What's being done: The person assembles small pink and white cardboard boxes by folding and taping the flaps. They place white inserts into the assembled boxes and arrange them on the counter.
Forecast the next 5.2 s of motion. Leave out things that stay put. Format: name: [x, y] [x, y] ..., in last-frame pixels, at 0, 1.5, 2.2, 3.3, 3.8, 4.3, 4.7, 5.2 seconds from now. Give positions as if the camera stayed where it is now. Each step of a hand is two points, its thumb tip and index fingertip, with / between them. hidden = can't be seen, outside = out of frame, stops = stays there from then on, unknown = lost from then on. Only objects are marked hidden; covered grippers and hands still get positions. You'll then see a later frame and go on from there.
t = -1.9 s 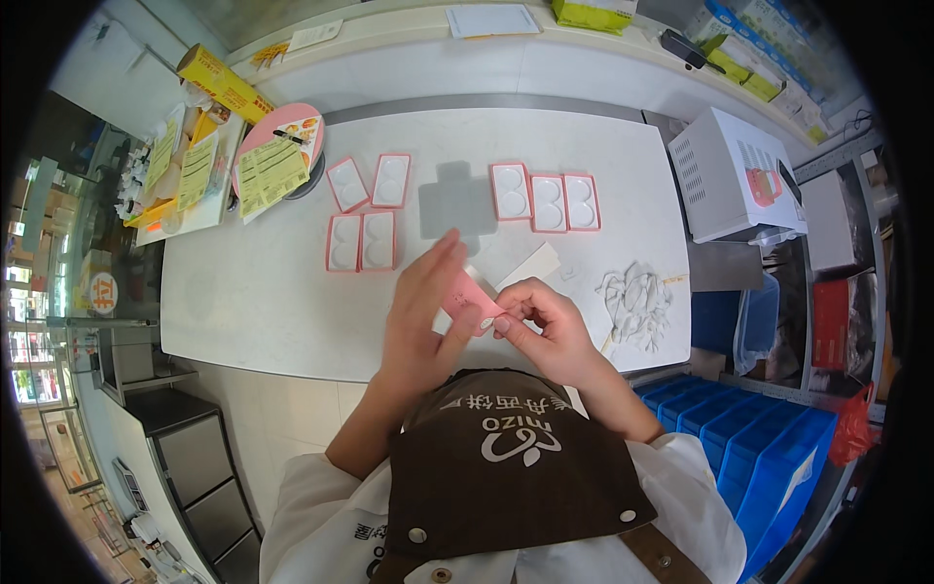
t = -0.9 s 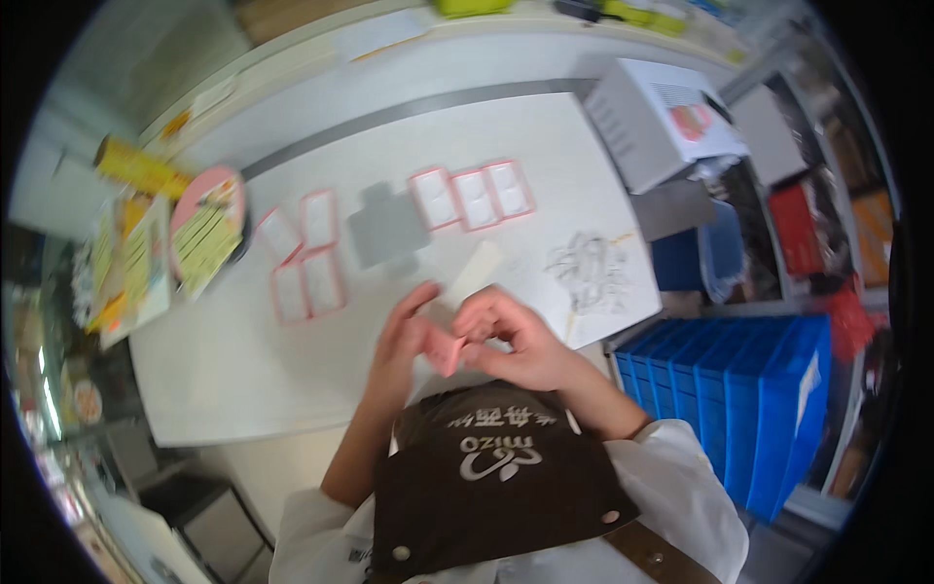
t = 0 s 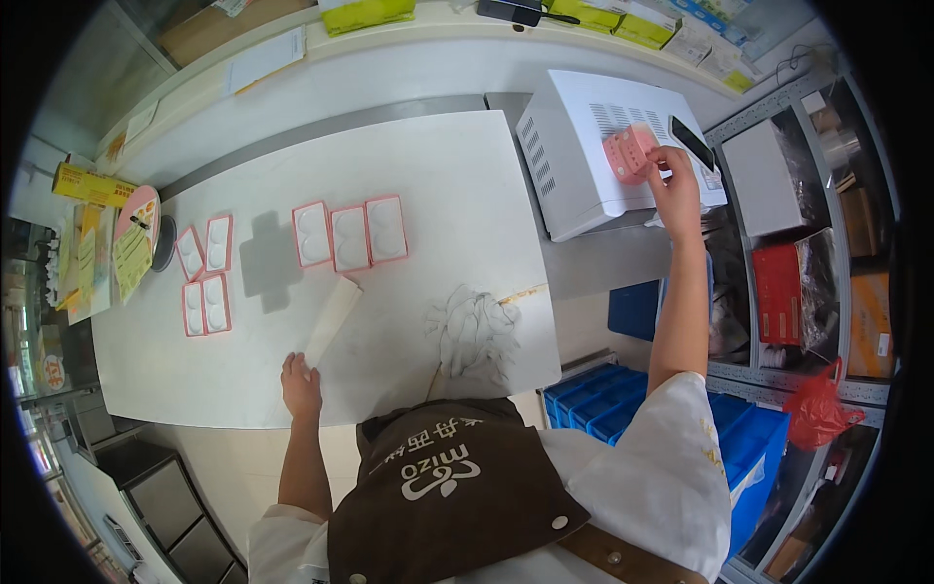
pink paper band: [333, 320] [281, 365] [234, 391] [206, 380] stops
left hand: [313, 371]/[299, 355] [276, 384]/[276, 380] [219, 363]/[218, 352] [217, 387]/[205, 372] [217, 383]/[207, 367] [219, 383]/[210, 367] [216, 383]/[218, 368] [204, 372]/[208, 345]
right hand: [650, 163]/[653, 154] [280, 332]/[282, 338] [249, 359]/[261, 377] [234, 378]/[247, 387] [236, 374]/[249, 384] [239, 372]/[250, 381] [241, 375]/[248, 380] [241, 393]/[239, 386]

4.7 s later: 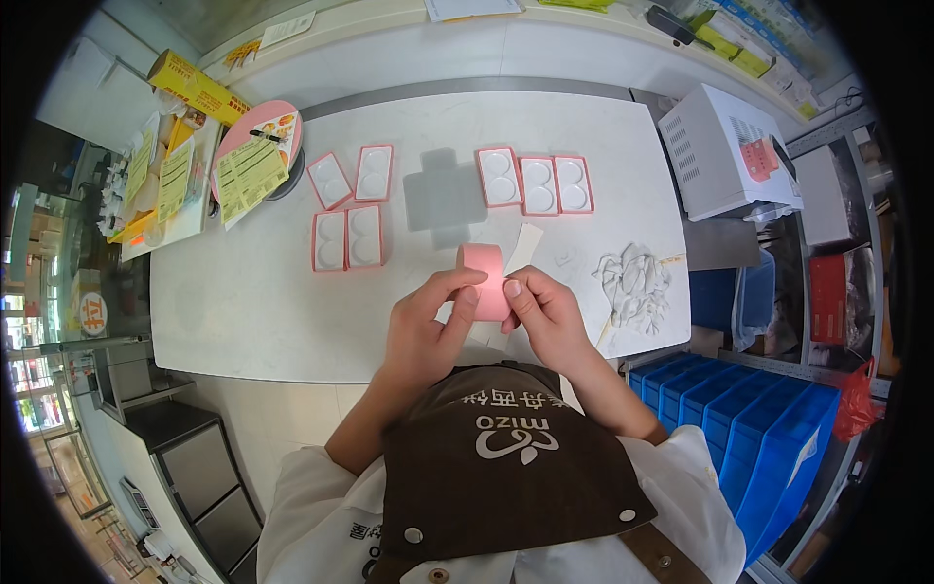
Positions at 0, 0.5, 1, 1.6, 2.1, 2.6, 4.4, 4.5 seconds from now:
pink paper band: [483, 282] [480, 283] [490, 275] [476, 305] [460, 284] [483, 293] [777, 134] [768, 127]
left hand: [470, 293]/[474, 276] [453, 279]/[461, 248] [474, 292]/[470, 257] [482, 311]/[487, 275] [447, 277]/[449, 241] [475, 297]/[478, 267] [487, 321]/[463, 313] [487, 320]/[465, 314]
right hand: [509, 284]/[499, 295] [499, 306]/[492, 300] [488, 305]/[479, 298] [496, 310]/[493, 305] [490, 318]/[486, 304] [490, 305]/[499, 276] [781, 147]/[782, 144] [772, 140]/[773, 137]

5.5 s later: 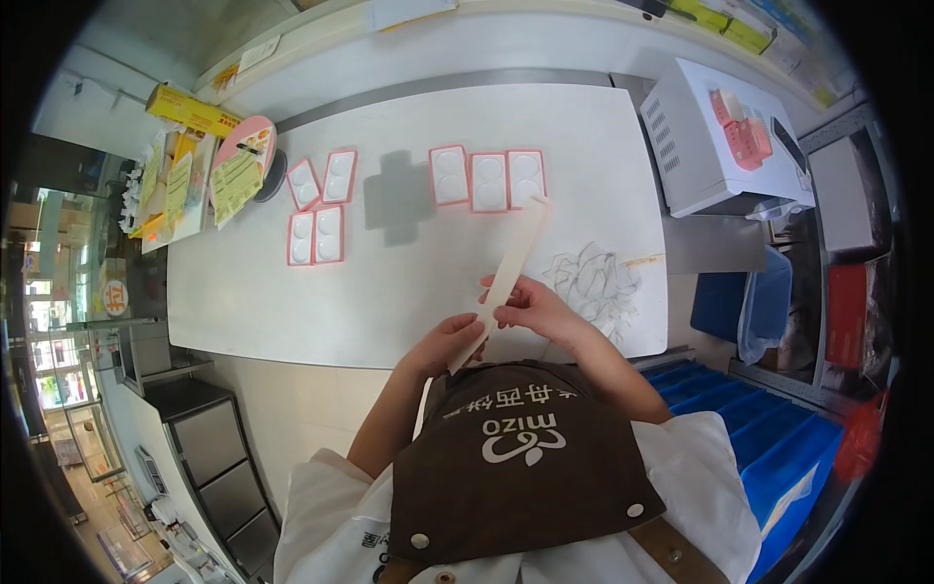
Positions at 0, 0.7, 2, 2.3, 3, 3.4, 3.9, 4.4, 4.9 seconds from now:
pink paper band: [505, 280] [443, 288] [432, 312] [410, 300] [378, 299] [363, 300] [358, 285] [359, 290] [360, 273]
white-backed paper strip: [509, 280] [347, 312] [347, 274] stops
left hand: [479, 324]/[490, 330] [396, 336]/[412, 324] [404, 342]/[415, 321] [377, 299]/[379, 301] [346, 290]/[348, 272] [334, 296]/[338, 278] [332, 290]/[340, 275] [329, 289]/[339, 269] [323, 272]/[339, 255]
right hand: [495, 312]/[484, 281] [423, 306]/[424, 286] [460, 263]/[453, 259] [432, 283]/[436, 282] [380, 287]/[397, 306] [364, 295]/[381, 316] [366, 286]/[379, 311] [360, 294]/[379, 318] [352, 300]/[365, 305]

